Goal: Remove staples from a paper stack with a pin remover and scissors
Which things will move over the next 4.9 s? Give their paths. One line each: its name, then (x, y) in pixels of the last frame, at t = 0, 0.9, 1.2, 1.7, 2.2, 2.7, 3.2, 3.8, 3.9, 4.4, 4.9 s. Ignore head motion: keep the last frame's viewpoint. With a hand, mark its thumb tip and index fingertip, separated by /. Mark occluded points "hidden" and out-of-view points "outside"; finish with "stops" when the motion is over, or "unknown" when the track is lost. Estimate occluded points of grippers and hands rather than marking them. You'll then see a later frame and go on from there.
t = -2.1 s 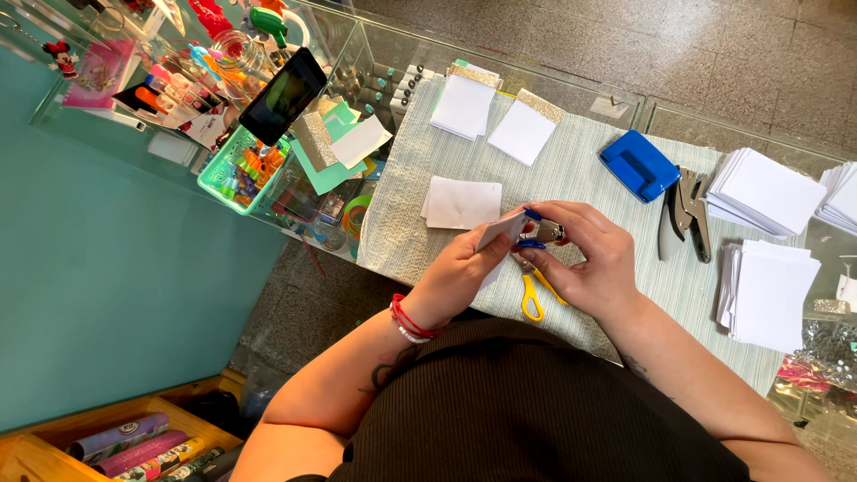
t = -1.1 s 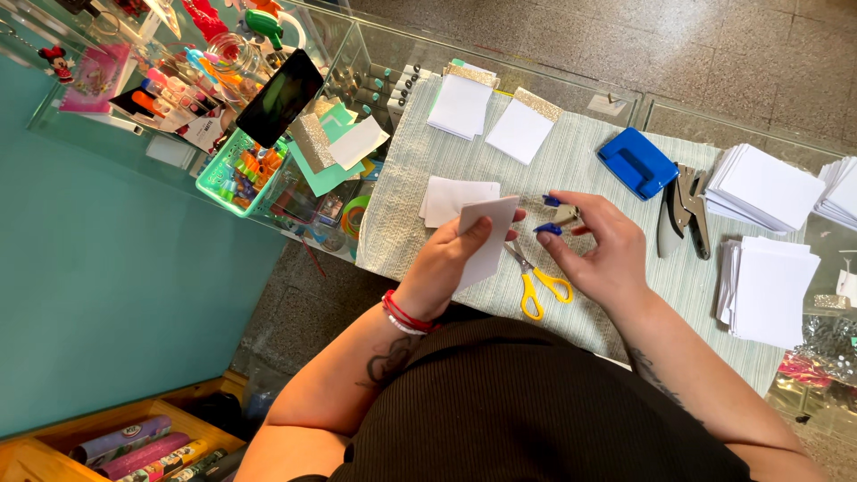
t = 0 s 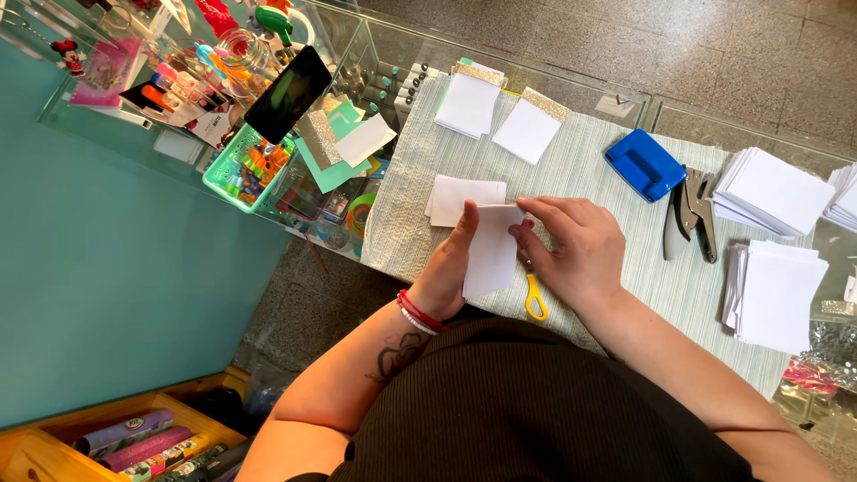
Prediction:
small white paper stack: (493, 249) (502, 252) (544, 252) (637, 292) (653, 311) (682, 320) (690, 328) (696, 346) (697, 344) (686, 334) (664, 317)
small white paper stack: (491, 246) (483, 215) (503, 230) (564, 253) (592, 262) (605, 251) (615, 237) stops
left hand: (473, 197)/(518, 211) (489, 204)/(515, 214) (534, 220)/(542, 215) (598, 243)/(601, 241) (635, 253)/(639, 246) (635, 256)/(622, 192) (712, 311)/(712, 306) (724, 311)/(717, 313) (723, 309)/(713, 311) (706, 293)/(701, 296) (705, 291)/(697, 285)
right hand: (521, 226)/(521, 203) (532, 237)/(533, 228) (575, 239)/(580, 226) (678, 276)/(675, 265) (686, 297)/(683, 287) (724, 303)/(723, 293) (723, 313)/(725, 305) (721, 308)/(730, 311) (724, 308)/(730, 313) (716, 304)/(716, 289) (698, 298)/(701, 289)

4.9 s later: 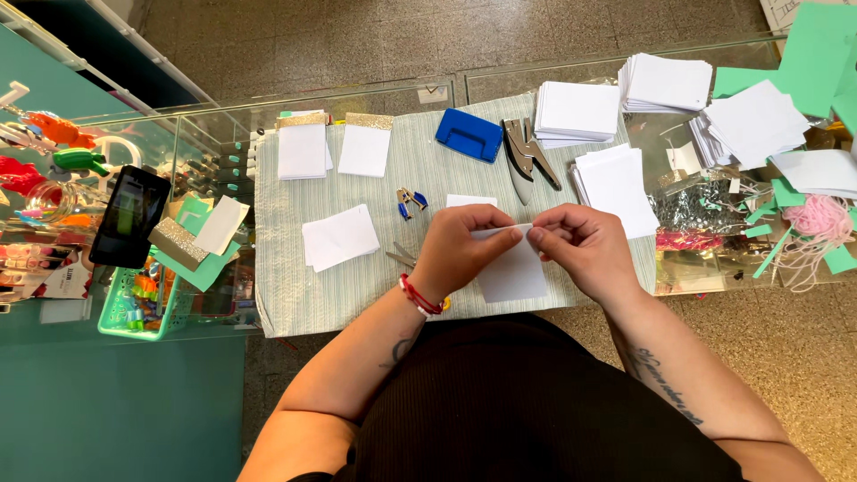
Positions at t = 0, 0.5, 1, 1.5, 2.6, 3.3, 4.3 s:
yellow-handled scissors: (407, 258) (407, 258) (407, 258) (407, 258) (407, 258) (398, 255) (398, 274)
small white paper stack: (510, 265) (501, 283) (485, 278) (463, 285) (404, 280) (347, 273) (372, 270)
left hand: (520, 231)/(517, 228) (495, 244)/(494, 248) (474, 243)/(479, 245) (467, 244)/(472, 247) (407, 245)/(414, 237) (340, 234)/(349, 229) (361, 234)/(371, 226)
right hand: (530, 235)/(532, 226) (512, 238)/(517, 235) (492, 243)/(488, 235) (480, 240)/(475, 236) (423, 241)/(425, 235) (419, 260)/(407, 241) (390, 239)/(389, 239)

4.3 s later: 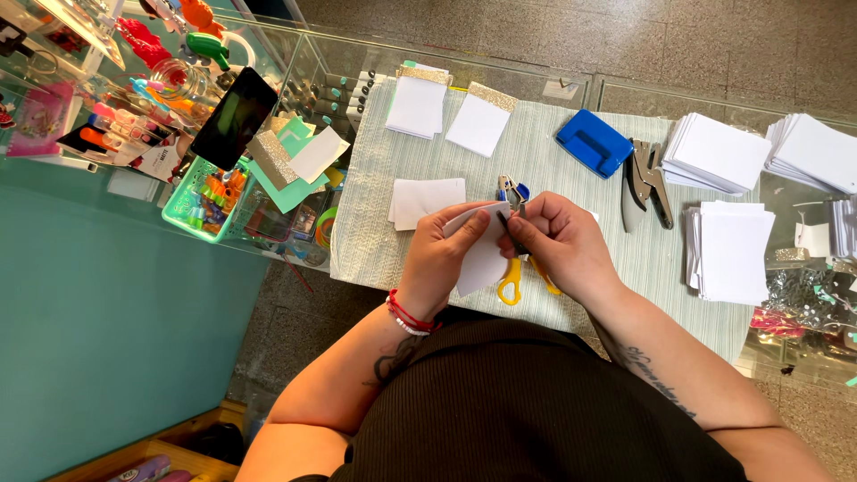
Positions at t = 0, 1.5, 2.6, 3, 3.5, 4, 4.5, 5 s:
yellow-handled scissors: (522, 264) (530, 264) (530, 258) (546, 257) (546, 239) (555, 252) stops
small white paper stack: (482, 249) (488, 239) (491, 248) (484, 250) (489, 220) (473, 214) (441, 199) (455, 195)
left hand: (486, 210)/(495, 205) (490, 218)/(504, 205) (496, 218)/(503, 206) (497, 218)/(501, 210) (491, 215)/(471, 201) (484, 230)/(483, 249) (468, 226)/(466, 244) (454, 223)/(466, 258)
right hand: (511, 224)/(507, 224) (523, 223)/(519, 225) (532, 211)/(530, 211) (526, 215)/(521, 207) (519, 228)/(522, 224) (506, 247)/(503, 244) (509, 227)/(511, 210) (510, 206)/(515, 183)

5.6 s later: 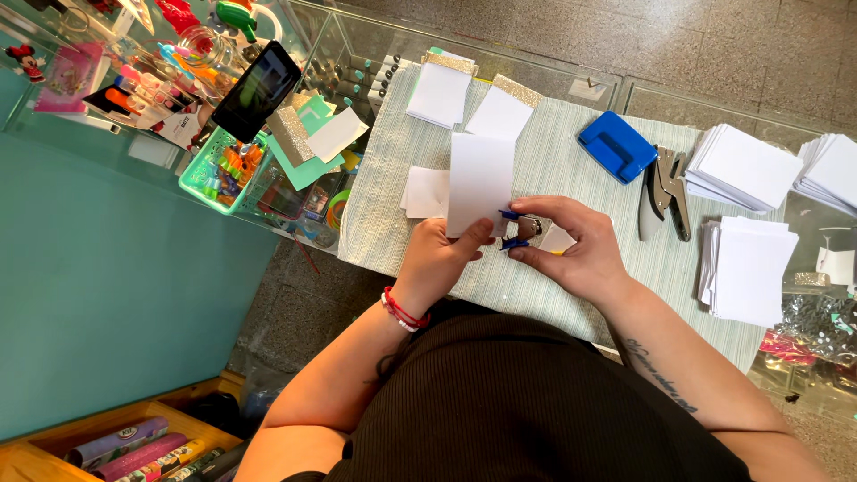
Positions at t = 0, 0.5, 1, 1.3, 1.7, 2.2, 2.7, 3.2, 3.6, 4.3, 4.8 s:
small white paper stack: (479, 185) (480, 186) (489, 188) (483, 189) (487, 187) (476, 181) (482, 172) (561, 229) (565, 228) (595, 201) (689, 235)
left hand: (493, 219)/(494, 232) (496, 219)/(502, 232) (497, 228)/(498, 246) (500, 227)/(502, 247) (501, 224)/(504, 242) (498, 214)/(507, 236) (500, 206)/(509, 222) (537, 230)/(552, 219) (550, 232)/(554, 239) (599, 234)/(602, 251) (694, 278)/(670, 291)
right hand: (506, 252)/(516, 209) (508, 248)/(521, 211) (515, 241)/(521, 215) (519, 237)/(524, 217) (520, 241)/(529, 214) (519, 245)/(535, 202) (531, 241)/(533, 216) (554, 229)/(539, 230) (573, 242)/(562, 246) (628, 254)/(625, 256) (706, 290)/(712, 292)

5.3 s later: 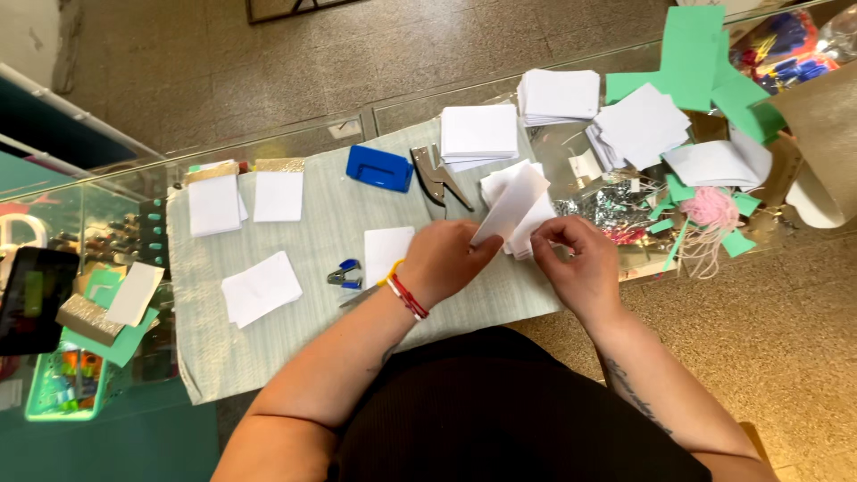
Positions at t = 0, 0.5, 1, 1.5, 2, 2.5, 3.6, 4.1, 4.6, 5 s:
blue and metal staple remover: (345, 274) (345, 274) (345, 274) (345, 274) (345, 274) hidden (304, 289) (278, 306) (257, 319) (253, 302)
small white paper stack: (510, 206) (536, 201) (522, 213) stops
small white paper stack: (387, 253) (387, 253) (387, 253) (387, 253) (343, 268) (304, 317) (287, 324) (290, 329) (294, 322) (277, 321)
left hand: (498, 237)/(477, 251) (516, 175)/(513, 180) (366, 207)/(371, 200) (352, 297)/(336, 261) (334, 275)/(301, 234) (303, 300)/(311, 298) (275, 302)/(293, 301) (280, 308)/(300, 307) (283, 304)/(304, 306) (258, 299)/(281, 298)
right hand: (534, 239)/(538, 239) (611, 240)/(616, 245) (542, 202)/(538, 200) (396, 255)/(388, 223) (359, 263)/(350, 250) (318, 281)/(310, 266) (318, 298)/(317, 269) (310, 299)/(308, 274) (314, 294)/(312, 275) (316, 275)/(306, 244)

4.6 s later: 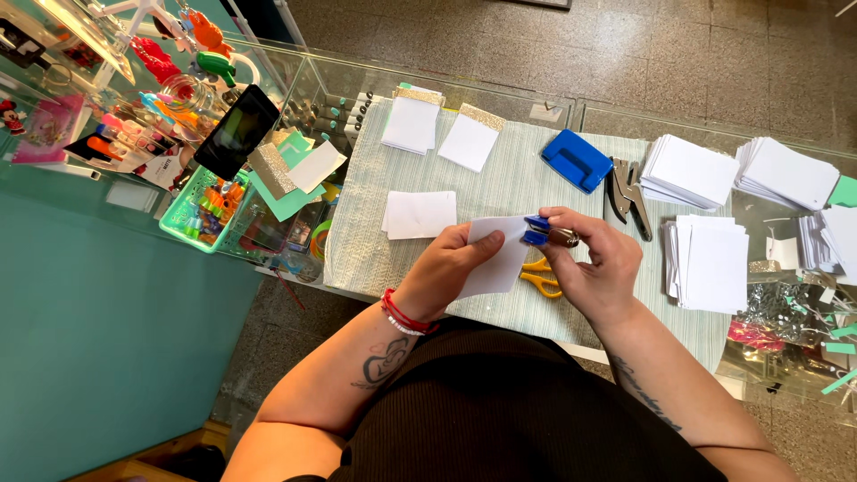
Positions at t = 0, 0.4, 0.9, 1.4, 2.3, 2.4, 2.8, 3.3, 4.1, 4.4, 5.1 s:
blue and metal staple remover: (546, 232) (542, 216) (519, 232) stops
yellow-handled scissors: (536, 276) (536, 276) (536, 276) (536, 276) (533, 267) (530, 267) (528, 262) (528, 259) (527, 259) (527, 259) (538, 266)
small white paper stack: (494, 254) (482, 245) (475, 238) (491, 244) (467, 238) (475, 245) (488, 251) (490, 246) (503, 234) stops
left hand: (506, 233)/(515, 244) (489, 218)/(498, 227) (484, 217)/(493, 223) (495, 229)/(508, 232) (473, 209)/(481, 215) (482, 214)/(491, 219) (497, 220)/(511, 224) (499, 220)/(515, 221) (508, 238)/(523, 210) (509, 235)/(523, 205) (508, 228)/(521, 209)
right hand: (538, 238)/(556, 220) (535, 224)/(543, 191) (521, 232)/(520, 211) (521, 221)/(522, 215) (522, 235)/(516, 230) (520, 226)/(515, 228) (520, 220)/(526, 225) (533, 219)/(536, 223) (525, 224)/(528, 230) (530, 222)/(532, 222) (536, 219)/(537, 220)

